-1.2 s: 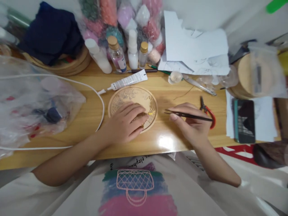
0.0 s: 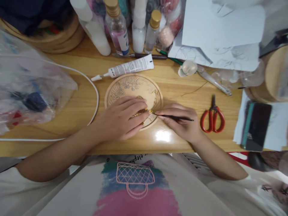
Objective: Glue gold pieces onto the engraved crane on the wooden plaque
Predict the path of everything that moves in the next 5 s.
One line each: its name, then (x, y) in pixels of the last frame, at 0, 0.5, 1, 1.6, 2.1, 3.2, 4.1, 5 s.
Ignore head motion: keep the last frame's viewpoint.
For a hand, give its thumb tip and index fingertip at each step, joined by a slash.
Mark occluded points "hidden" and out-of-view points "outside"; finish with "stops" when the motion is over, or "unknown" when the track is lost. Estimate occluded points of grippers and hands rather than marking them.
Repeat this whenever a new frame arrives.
black tweezers: (175, 117) (182, 114) (178, 117) (178, 116) (179, 114) (177, 116) (177, 118) (179, 117)
right hand: (159, 117)/(155, 116) (164, 115)/(161, 113) (162, 116)/(158, 115) (162, 117)/(158, 115) (162, 116)/(159, 114) (162, 117)/(158, 115) (161, 117)/(156, 116) (162, 117)/(159, 117)

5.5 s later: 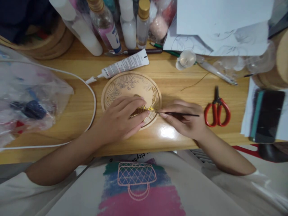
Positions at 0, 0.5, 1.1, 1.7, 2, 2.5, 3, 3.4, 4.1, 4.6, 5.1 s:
black tweezers: (178, 114) (180, 115) (178, 115) (178, 115) (178, 115) (178, 116) (178, 115) (185, 111) (178, 115) (176, 119) (176, 120)
left hand: (142, 119)/(147, 114) (143, 120)/(148, 114) (143, 119)/(147, 114) (142, 118)/(147, 114) (143, 118)/(147, 114) (143, 118)/(147, 114) (143, 118)/(147, 114) (142, 118)/(147, 113) (148, 126)/(153, 114) stops
right hand: (161, 115)/(158, 115) (162, 115)/(158, 115) (161, 115)/(158, 115) (161, 115)/(158, 115) (161, 115)/(158, 115) (161, 115)/(158, 115) (162, 115)/(159, 115) (165, 112)/(163, 110) (161, 115)/(158, 114) stops

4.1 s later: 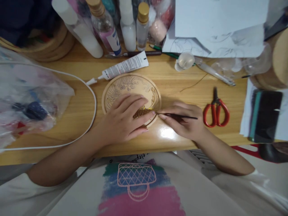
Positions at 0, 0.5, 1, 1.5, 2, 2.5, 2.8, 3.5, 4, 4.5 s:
black tweezers: (177, 116) (176, 120) stops
left hand: (148, 127)/(152, 114) (148, 125)/(151, 114) (148, 126)/(150, 115) (147, 126)/(151, 114) (147, 126)/(149, 115) (148, 126)/(151, 115) (148, 126)/(149, 115) (149, 127)/(150, 115) (148, 127)/(149, 115) (148, 126)/(147, 116)

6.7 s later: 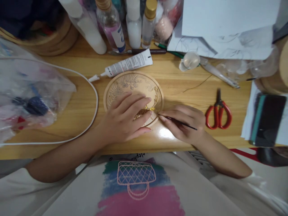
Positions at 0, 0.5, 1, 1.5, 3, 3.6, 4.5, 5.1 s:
black tweezers: (177, 121) (177, 121) (177, 121) (177, 122) (177, 122) (180, 120) (173, 117) (173, 115)
left hand: (150, 126)/(149, 115) (148, 125)/(150, 114) (148, 124)/(149, 113) (149, 126)/(149, 115) (143, 111)/(144, 114) stops
right hand: (162, 118)/(160, 116) (162, 118)/(160, 116) (162, 118)/(159, 116) (161, 118)/(160, 116) (162, 119)/(159, 116) (161, 117)/(158, 115) (157, 117)/(153, 115) (156, 116)/(154, 116)

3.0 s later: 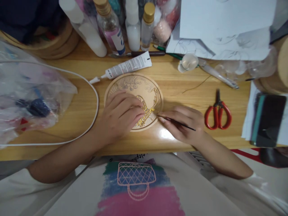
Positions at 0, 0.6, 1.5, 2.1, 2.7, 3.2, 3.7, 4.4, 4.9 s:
black tweezers: (176, 122) (179, 120) (173, 117) (173, 116) (173, 115) (173, 116) (173, 117) (172, 119) (172, 120)
right hand: (161, 119)/(159, 117) (161, 118)/(157, 116) (156, 118)/(153, 116) (156, 117)/(153, 116) (157, 118)/(154, 117) (156, 117)/(152, 116) (156, 118)/(153, 118) (157, 119)/(151, 117) (156, 120)/(151, 119)

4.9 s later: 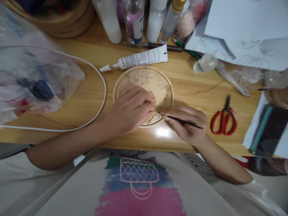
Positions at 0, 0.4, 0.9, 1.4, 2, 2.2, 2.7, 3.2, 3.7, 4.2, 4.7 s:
black tweezers: (182, 121) (184, 116) (188, 115) (184, 118) (182, 121) (182, 120) (188, 113) (197, 118) (208, 132) outside (191, 111)
left hand: (153, 110)/(152, 112) (153, 110)/(153, 112) (152, 110)/(152, 113) (152, 111)/(153, 112) (152, 110)/(152, 111) (152, 110)/(152, 112) (152, 110)/(152, 111) (160, 120)/(160, 121) (164, 129)/(161, 131) (168, 101)/(158, 104) (156, 94)/(153, 97)
right hand: (164, 118)/(160, 116) (165, 116)/(163, 116) (168, 118)/(167, 117) (165, 116)/(162, 115) (164, 118)/(160, 116) (165, 118)/(161, 116) (168, 114)/(167, 115) (174, 120)/(171, 119) (181, 136)/(176, 135) (222, 118)/(231, 111) (170, 113)/(168, 110)

